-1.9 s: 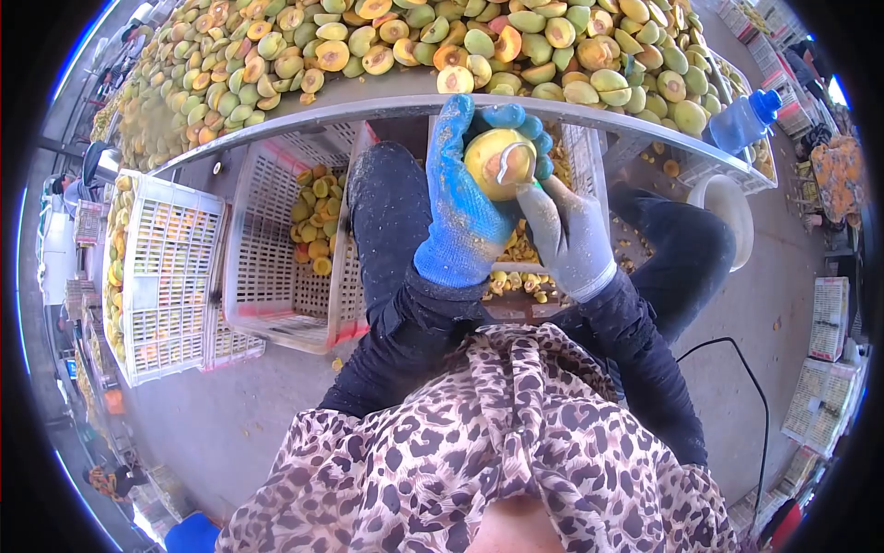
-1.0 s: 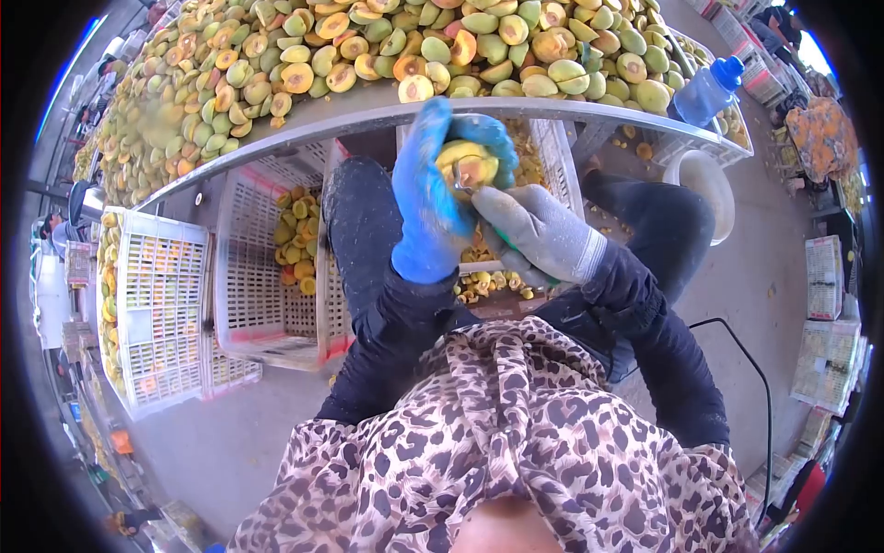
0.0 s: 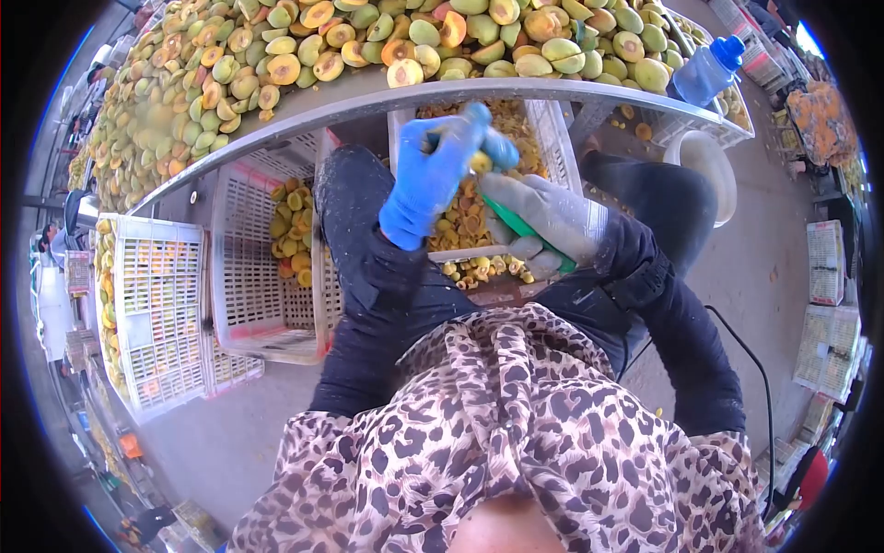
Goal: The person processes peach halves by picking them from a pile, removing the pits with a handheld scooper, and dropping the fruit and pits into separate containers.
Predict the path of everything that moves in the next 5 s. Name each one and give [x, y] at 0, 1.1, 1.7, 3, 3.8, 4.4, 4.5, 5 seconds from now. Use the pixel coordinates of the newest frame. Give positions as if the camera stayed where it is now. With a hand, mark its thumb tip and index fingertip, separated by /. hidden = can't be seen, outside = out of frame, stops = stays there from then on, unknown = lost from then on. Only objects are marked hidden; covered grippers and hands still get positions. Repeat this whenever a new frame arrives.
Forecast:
green-handled pit scooper: [508, 217] [516, 148] [518, 126] [480, 124] [477, 210] [516, 230] [515, 228] [523, 153]
yellow-green peach half: [479, 162] [416, 132] [459, 192] hidden hidden hidden hidden hidden
yellow peach half: hidden hidden hidden [452, 96] [439, 157] [494, 177] [489, 175] [429, 120]
left hand: [455, 104]/[493, 142] [381, 115]/[420, 103] [434, 138]/[459, 155] [403, 69]/[449, 57] [386, 115]/[440, 99] [463, 120]/[495, 152] [488, 138]/[512, 153] [389, 109]/[428, 94]
right hand: [491, 180]/[511, 242] [505, 151]/[515, 161] [510, 134]/[531, 134] [471, 131]/[479, 139] [465, 173]/[474, 225] [487, 192]/[515, 248] [486, 199]/[516, 251] [511, 161]/[527, 166]

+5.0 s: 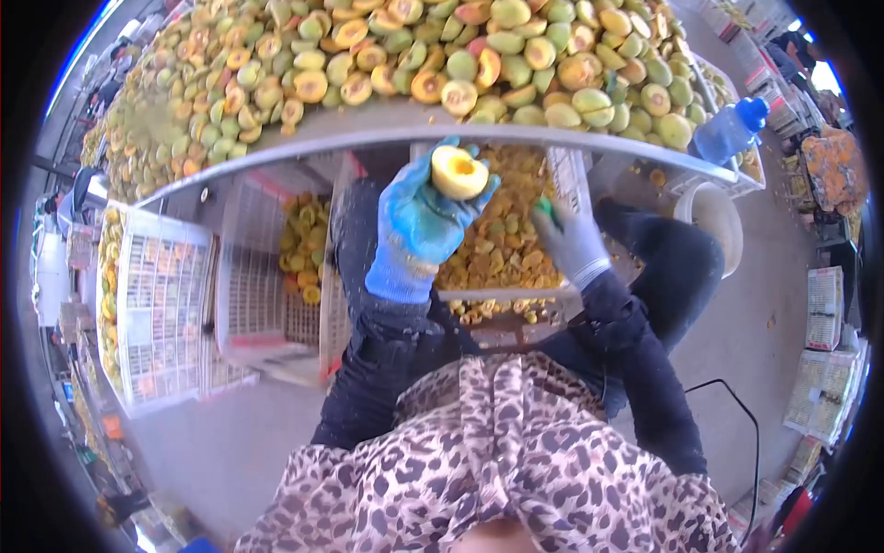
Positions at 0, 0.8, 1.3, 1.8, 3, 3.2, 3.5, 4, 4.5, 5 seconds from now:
green-handled pit scooper: [544, 207] [554, 205] [563, 228] [634, 198] [551, 261] [532, 260] [517, 258] [531, 191] [567, 196] [523, 221]
large green-skinned peach half: [673, 131] [673, 131] [673, 131] [649, 108] [521, 191] [501, 198] [492, 194] [445, 184] [317, 188] hidden
left hand: [420, 156]/[460, 143] [321, 196]/[316, 186] [684, 150]/[679, 112] [645, 69]/[665, 95] [495, 127]/[536, 152] [484, 153]/[524, 164] [451, 138]/[497, 161] [410, 156]/[440, 153] [324, 175]/[312, 173] [477, 103]/[452, 67]
right hand: [532, 216]/[546, 220] [550, 206]/[565, 212] [556, 228]/[564, 230] [633, 202]/[630, 204] [548, 225]/[553, 287] [524, 228]/[542, 287] [493, 226]/[527, 273] [521, 192]/[544, 198] [555, 195]/[575, 198] [516, 228]/[532, 226]

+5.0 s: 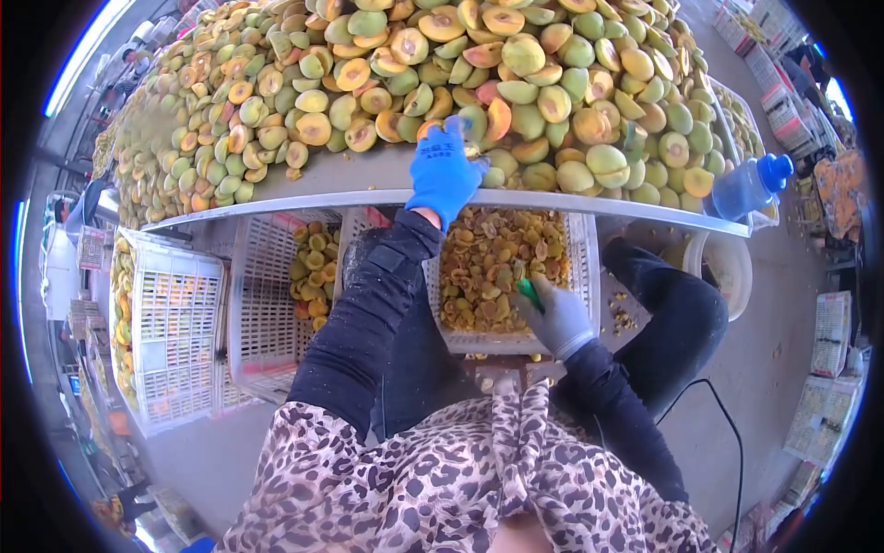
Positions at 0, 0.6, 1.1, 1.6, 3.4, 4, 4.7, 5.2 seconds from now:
green-handled pit scooper: [526, 289] [569, 264] [590, 279] [573, 294] [589, 260] [576, 262] [490, 235] [480, 271]
pale yellow peach half: [467, 149] [531, 228] [559, 256] [553, 289] [504, 234] [385, 246] hidden hidden
orange-fleshed peach half: [435, 137] [435, 137] [435, 137] [435, 137] [435, 137] [435, 137] [433, 147] [450, 252]
left hand: [485, 162]/[459, 121] [491, 201]/[530, 190] [516, 203]/[569, 212] [569, 222]/[574, 223] [464, 204]/[507, 205] [402, 228]/[383, 220] [449, 156]/[431, 140] [427, 221]/[465, 216]
right hand: [518, 297]/[535, 293] [557, 277]/[570, 267] [579, 292]/[598, 284] [571, 303]/[586, 284] [574, 271]/[580, 276] [569, 265]/[585, 267] [485, 244]/[488, 242] [469, 280]/[483, 280]

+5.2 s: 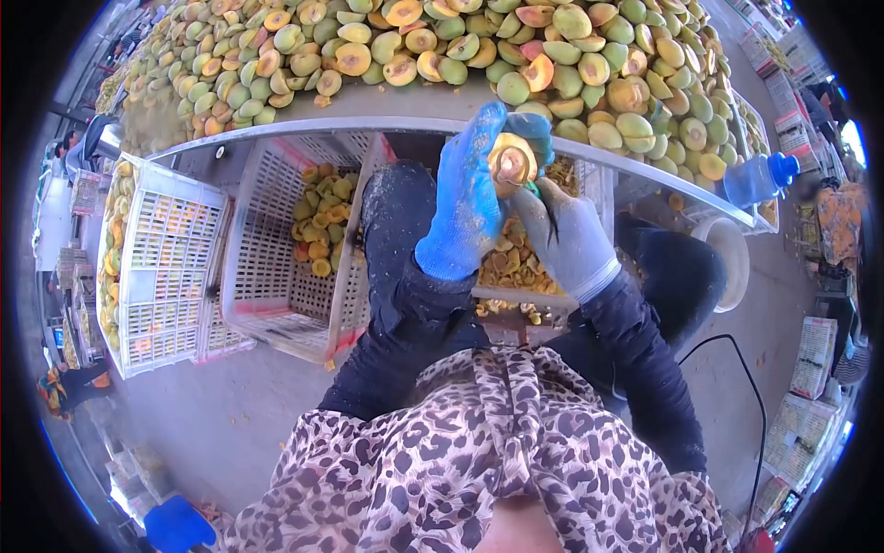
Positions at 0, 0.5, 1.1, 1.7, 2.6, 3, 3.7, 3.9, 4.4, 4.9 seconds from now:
green-handled pit scooper: [530, 189] [553, 262] [527, 184] [516, 235] [515, 184] [530, 195] [529, 207] [529, 248] [555, 191] [562, 200]
orange-fleshed peach half: [510, 160] [536, 207] [495, 188] hidden hidden hidden hidden hidden hidden hidden
golden peach half: hidden hidden hidden hidden [491, 154] [506, 159] [518, 173] [527, 194] [479, 167] [484, 222]
left hand: [499, 122]/[527, 131] [541, 151]/[559, 183] [479, 158]/[487, 151] [440, 66]/[437, 39] [452, 115]/[488, 116] [443, 107]/[502, 111] [489, 116]/[535, 133] [520, 118]/[551, 155] [463, 141]/[477, 136] [460, 167]/[470, 181]
right hand: [522, 193]/[529, 202] [535, 228]/[546, 273] [517, 193]/[540, 194] [508, 238]/[526, 236] [501, 192]/[506, 195] [516, 198]/[516, 205] [514, 214]/[519, 225] [519, 221]/[537, 274] [556, 188]/[555, 222] [555, 201]/[570, 205]

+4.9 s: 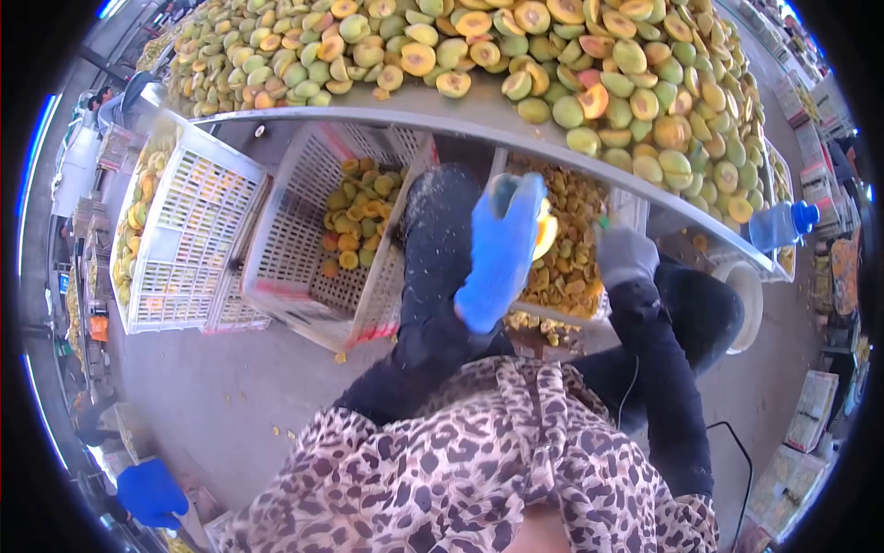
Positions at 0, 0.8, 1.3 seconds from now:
green-handled pit scooper: [602, 224] [552, 218] [562, 191]
yellow peach half: [453, 83] [496, 85] [546, 160]
left hand: [529, 175]/[534, 190] [495, 85]/[502, 77] [550, 134]/[532, 111]
right hand: [596, 224]/[609, 230] [545, 221]/[553, 219] [551, 195]/[560, 207]

